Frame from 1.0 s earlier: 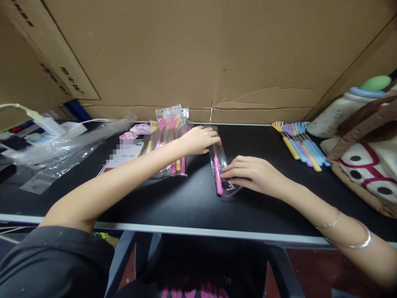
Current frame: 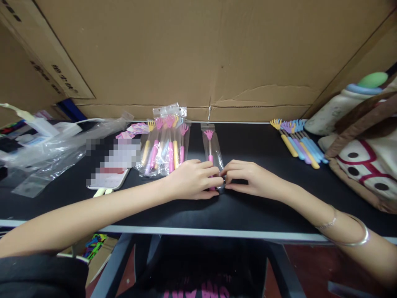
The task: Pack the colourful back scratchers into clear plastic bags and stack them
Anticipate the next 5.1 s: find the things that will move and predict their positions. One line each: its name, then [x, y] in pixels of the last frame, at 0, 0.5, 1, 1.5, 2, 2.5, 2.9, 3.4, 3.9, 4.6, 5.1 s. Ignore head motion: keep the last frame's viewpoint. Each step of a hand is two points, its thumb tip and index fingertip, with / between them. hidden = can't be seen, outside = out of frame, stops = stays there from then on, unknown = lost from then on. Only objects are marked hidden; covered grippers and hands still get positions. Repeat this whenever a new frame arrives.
pink back scratcher in clear bag: [211, 159] [211, 158] [213, 156] [216, 156] [218, 157] [218, 157] [218, 157] [221, 156] [223, 156] [225, 154] [217, 158]
left hand: [219, 189]/[214, 183] [222, 186]/[215, 186] [217, 176]/[210, 178] [217, 173]/[217, 171] [220, 172]/[214, 175] [219, 172]/[214, 178] [220, 173]/[215, 177] [222, 169]/[216, 169] [223, 167]/[217, 168] [222, 165]/[220, 161] [221, 171]/[215, 169]
right hand: [226, 187]/[228, 190] [226, 185]/[227, 188] [223, 177]/[226, 178] [222, 174]/[223, 171] [222, 177]/[221, 170] [222, 180]/[224, 182] [222, 177]/[226, 180] [225, 170]/[233, 176] [225, 172]/[227, 168] [226, 167]/[226, 163] [224, 173]/[227, 170]

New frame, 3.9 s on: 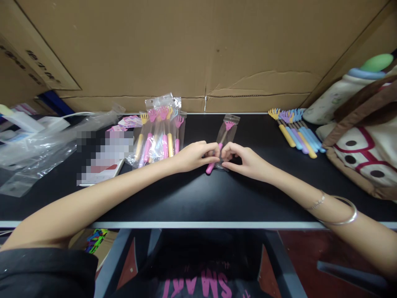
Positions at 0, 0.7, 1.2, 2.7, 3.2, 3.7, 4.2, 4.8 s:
pink back scratcher in clear bag: [220, 147] [222, 146] [214, 150] [205, 149] [204, 148] [203, 146] [203, 146] [202, 143]
left hand: [220, 159]/[214, 160] [219, 157]/[217, 153] [219, 163]/[212, 161] [206, 169]/[208, 166] [196, 168]/[209, 165] [196, 168]/[209, 162] [204, 163]/[208, 160] [211, 157]/[213, 155]
right hand: [222, 164]/[225, 160] [223, 159]/[223, 155] [222, 165]/[224, 162] [223, 168]/[213, 167] [231, 185]/[213, 162] [224, 173]/[210, 160] [223, 176]/[210, 161] [221, 174]/[213, 162]

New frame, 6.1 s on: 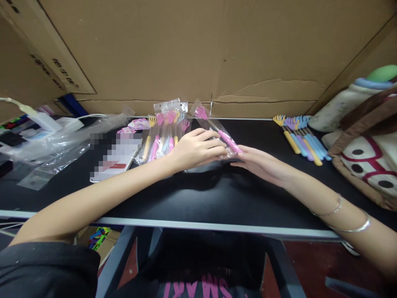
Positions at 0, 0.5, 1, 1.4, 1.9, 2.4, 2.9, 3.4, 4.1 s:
pink back scratcher in clear bag: [218, 131] [211, 140] [212, 147] [213, 149] [213, 149] [214, 149] [215, 148] [215, 147] [206, 130]
left hand: [224, 156]/[223, 151] [219, 155]/[220, 156] [215, 166]/[214, 168] [209, 168]/[212, 168] [209, 170]/[207, 167] [210, 169]/[208, 167] [210, 164]/[212, 164] [209, 159]/[206, 163] [190, 136]/[188, 141]
right hand: [236, 154]/[223, 152] [230, 160]/[223, 145] [224, 176]/[219, 163] [223, 181]/[219, 170] [222, 181]/[216, 168] [223, 179]/[219, 169] [227, 153]/[228, 152] [214, 148]/[216, 146] [207, 132]/[206, 132]

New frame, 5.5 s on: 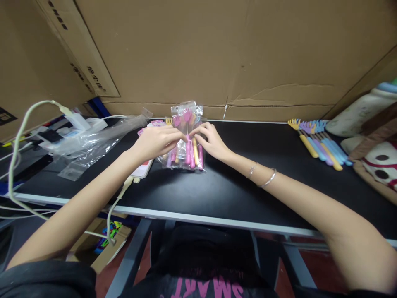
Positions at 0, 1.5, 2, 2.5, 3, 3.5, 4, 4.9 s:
left hand: [179, 139]/[184, 141] [220, 173]/[228, 170] stops
right hand: [195, 135]/[190, 137] [238, 161]/[231, 154] stops

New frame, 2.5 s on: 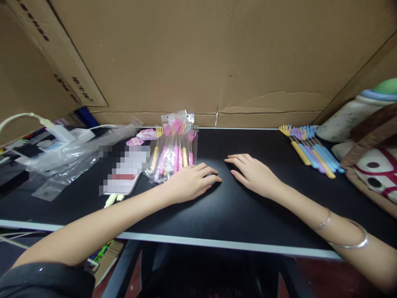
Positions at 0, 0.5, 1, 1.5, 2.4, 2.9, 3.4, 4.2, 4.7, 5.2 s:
right hand: [231, 170]/[225, 162] [231, 170]/[225, 162] [231, 169]/[225, 161] [231, 170]/[225, 161] [231, 170]/[224, 162] [231, 170]/[225, 161] [231, 170]/[224, 161] [231, 170]/[224, 161] [251, 154]/[245, 150] [289, 144]/[290, 144]

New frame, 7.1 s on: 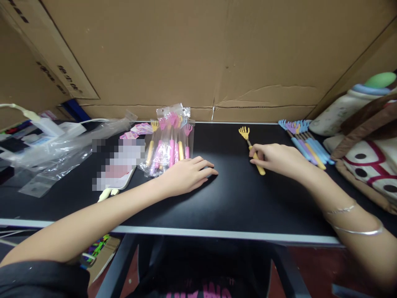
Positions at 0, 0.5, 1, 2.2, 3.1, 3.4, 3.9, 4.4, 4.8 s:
yellow back scratcher: [251, 149] [239, 155] [239, 155] [240, 155] [246, 156] stops
empty clear plastic bag: hidden hidden hidden [101, 134] [173, 129] [209, 139] [206, 153] [197, 154] [198, 153]
left hand: [207, 178]/[215, 173] [207, 178]/[215, 173] [158, 120]/[163, 117] [98, 141]/[93, 136] [164, 112]/[163, 113] [197, 132]/[192, 137] [199, 154]/[195, 157] [217, 174]/[222, 149] [226, 168]/[232, 145]
right hand: [252, 160]/[253, 159] [241, 167]/[242, 167] [241, 166]/[243, 167] [241, 166]/[238, 164] [250, 168]/[244, 163] [246, 155]/[243, 156] [251, 132]/[235, 148] [231, 154]/[238, 155] [236, 147]/[242, 148]

